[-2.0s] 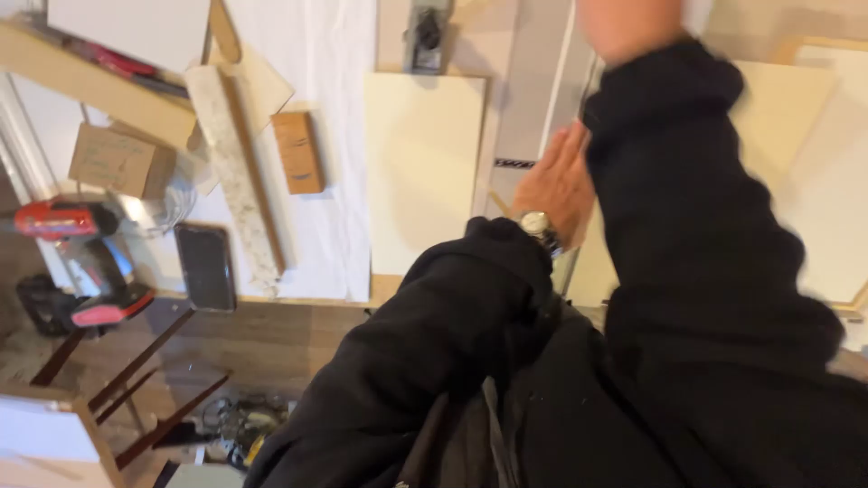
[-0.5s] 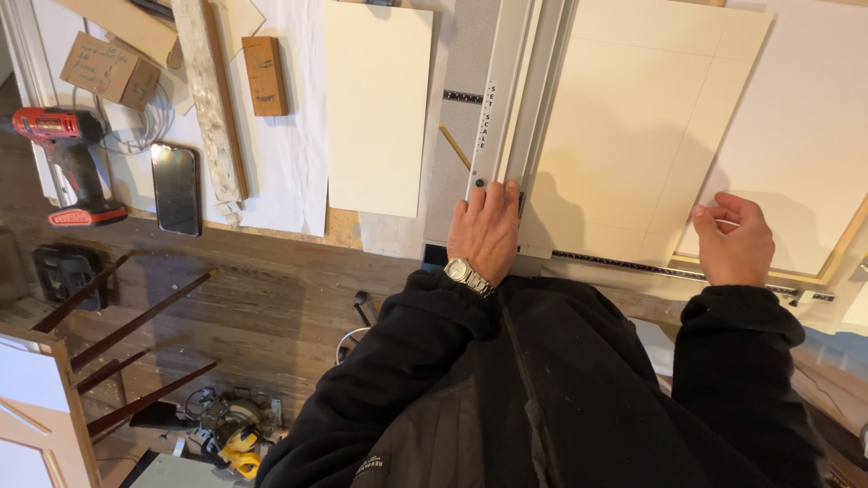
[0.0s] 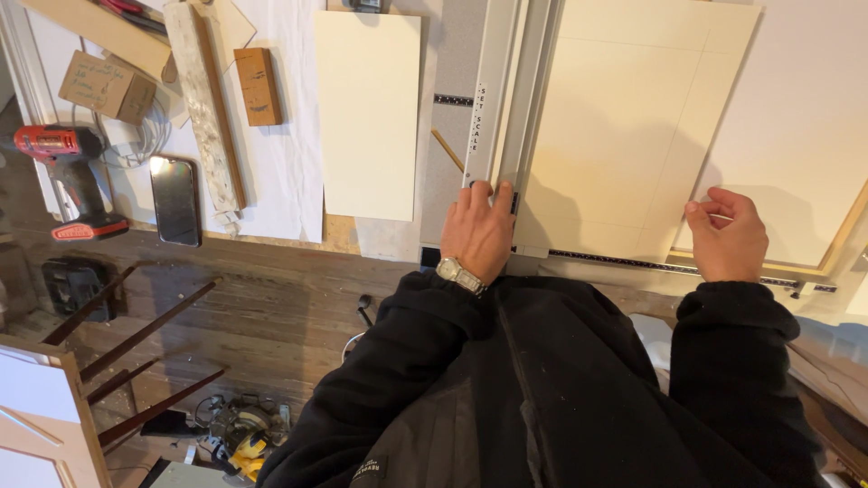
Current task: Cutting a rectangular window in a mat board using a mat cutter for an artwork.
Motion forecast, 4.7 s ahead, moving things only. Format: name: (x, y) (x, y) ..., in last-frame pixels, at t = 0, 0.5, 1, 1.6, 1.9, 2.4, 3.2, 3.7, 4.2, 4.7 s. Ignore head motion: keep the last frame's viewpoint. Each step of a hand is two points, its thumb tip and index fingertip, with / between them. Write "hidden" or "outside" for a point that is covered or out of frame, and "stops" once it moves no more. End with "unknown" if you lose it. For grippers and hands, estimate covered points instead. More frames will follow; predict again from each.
hinged metal guide rail of the mat cutter: (518, 88) (511, 109) (445, 107) (441, 101) (439, 98) (436, 96) (435, 104) (436, 109) stops
left hand: (509, 217)/(503, 180) (477, 192)/(466, 191) (423, 189)/(433, 194) (417, 187)/(430, 191) stops

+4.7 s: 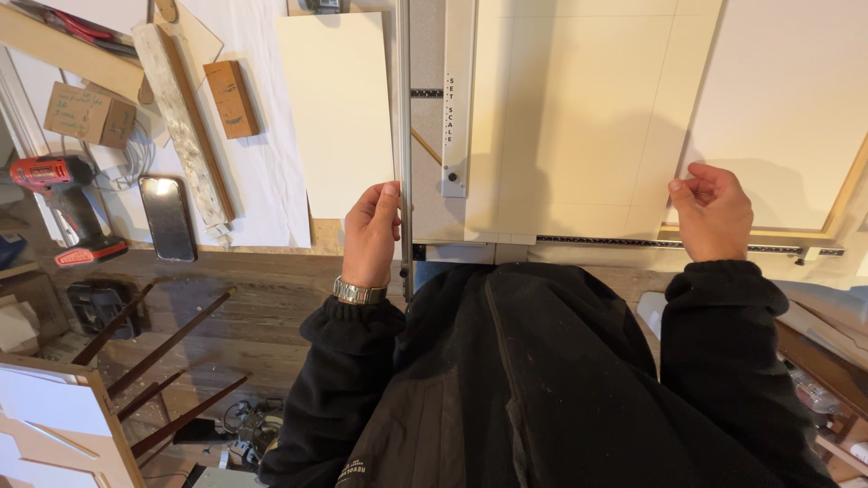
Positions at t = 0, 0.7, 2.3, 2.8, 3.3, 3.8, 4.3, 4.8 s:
cream mat board with pencil lines: (583, 108) (585, 109) hidden (564, 134) (605, 89) (587, 96) (581, 100) (579, 97)
hinged metal guide rail of the mat cutter: (403, 108) (390, 110) (395, 89) (395, 97) (390, 92) (371, 93) (375, 87) (421, 87)
left hand: (391, 188)/(407, 188) (380, 186)/(397, 188) (393, 187)/(394, 186) (393, 191)/(392, 188) (389, 187)/(394, 192) (383, 188)/(393, 192) (386, 187)/(395, 192) (424, 188)/(429, 192)

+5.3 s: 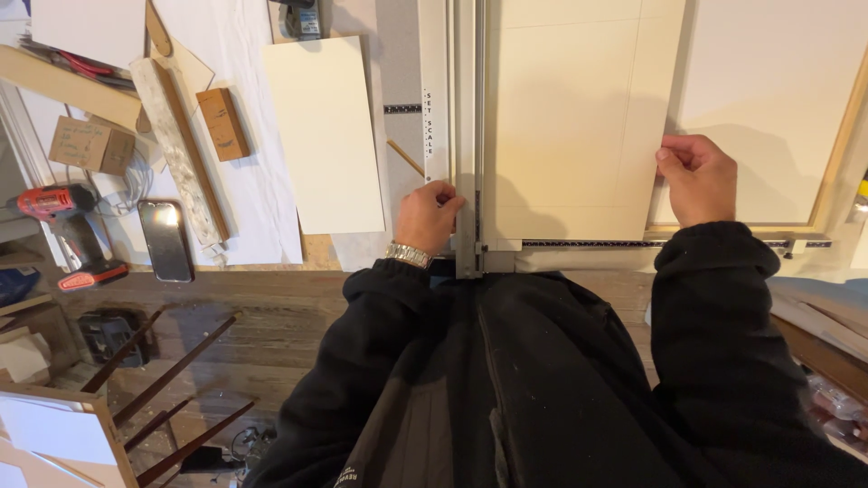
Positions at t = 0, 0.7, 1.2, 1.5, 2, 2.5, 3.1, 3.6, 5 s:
cream mat board with pencil lines: (570, 115) (580, 135) (580, 135) (580, 135) (580, 135) (580, 135) (580, 135) (580, 135) (584, 164)
hinged metal guide rail of the mat cutter: (467, 108) (479, 132) (479, 132) (479, 132) (479, 132) (479, 132) (479, 132) (479, 132) (480, 159)
silver and black bevel cutter head: hidden hidden outside (416, 16) (529, 147) (512, 182) (511, 214) stops
left hand: (461, 197)/(456, 199) (438, 201)/(431, 183) (433, 203)/(432, 178) (422, 205)/(425, 176) (415, 207)/(426, 173) (422, 205)/(435, 171) (431, 217)/(442, 178) (462, 233)/(453, 220) (473, 228)/(466, 231)
right hand: (662, 150)/(661, 143) (636, 125)/(639, 115) outside unknown

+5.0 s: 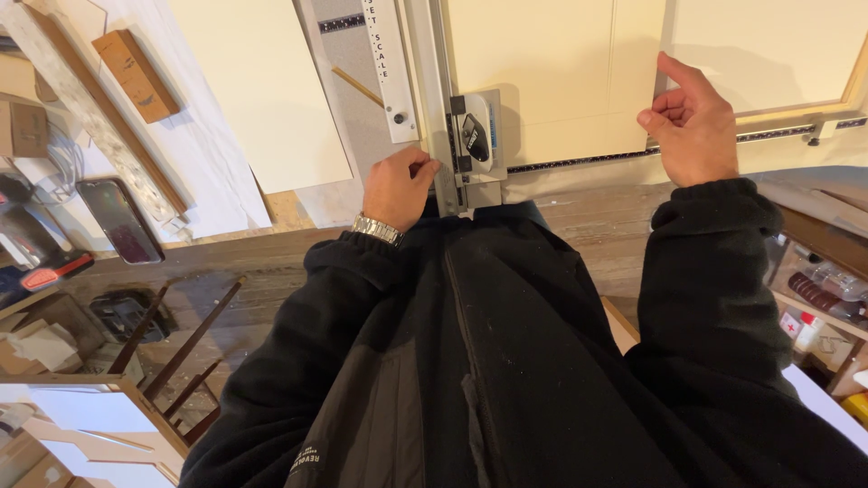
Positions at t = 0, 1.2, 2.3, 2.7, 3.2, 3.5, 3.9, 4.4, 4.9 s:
cream mat board with pencil lines: (559, 61) (578, 27) stops
hinged metal guide rail of the mat cutter: (434, 75) (436, 80) (434, 43) stops
silver and black bevel cutter head: (475, 136) (475, 136) (481, 133) (467, 7) outside outside outside (474, 47) (477, 129)
left hand: (435, 161)/(429, 165) (443, 164)/(427, 173) (440, 151)/(430, 163) (438, 162)/(422, 174) (437, 167)/(418, 177) (437, 168)/(417, 179) (435, 165)/(415, 178) (441, 166)/(425, 177) (434, 157)/(413, 123)
right hand: (641, 117)/(660, 58) (656, 75)/(669, 36) (486, 149)/(497, 142) (473, 13)/(482, 17) outside outside outside (451, 7)/outside (469, 132)/(474, 76)

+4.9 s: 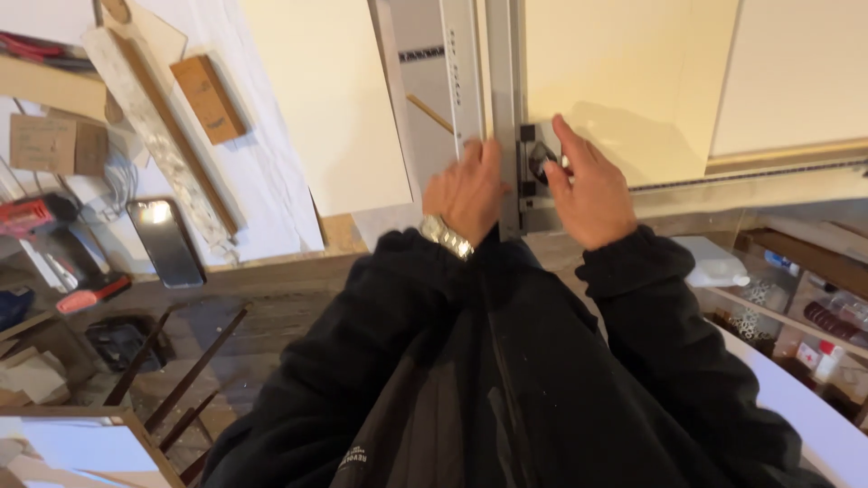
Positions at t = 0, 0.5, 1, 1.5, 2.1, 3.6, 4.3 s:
silver and black bevel cutter head: (541, 160) (524, 153) (522, 161) (525, 159) (524, 160) (532, 21) outside
left hand: (507, 187)/(489, 155) (479, 88)/(469, 6) (471, 69)/outside (476, 59)/(465, 6) (474, 56)/outside (451, 56)/outside (454, 53)/outside
right hand: (550, 164)/(559, 114) (537, 179)/(544, 116) (532, 185)/(539, 128) (527, 186)/(543, 130) (530, 182)/(548, 130) (530, 41)/outside outside

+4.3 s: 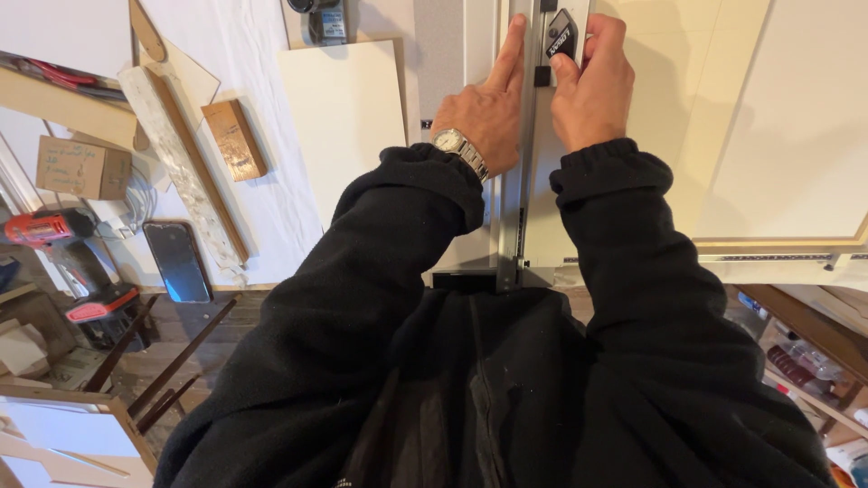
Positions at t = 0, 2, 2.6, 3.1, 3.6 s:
cream mat board with pencil lines: (658, 115) (658, 115) (658, 115) (658, 115) (611, 123)
hinged metal guide rail of the mat cutter: (519, 136) (519, 136) (493, 91) (480, 100) (428, 134)
left hand: (483, 126)/(513, 37) (500, 132)/(510, 99) (508, 190)/(495, 148) (478, 198)/(459, 187) (421, 228)/(439, 227)

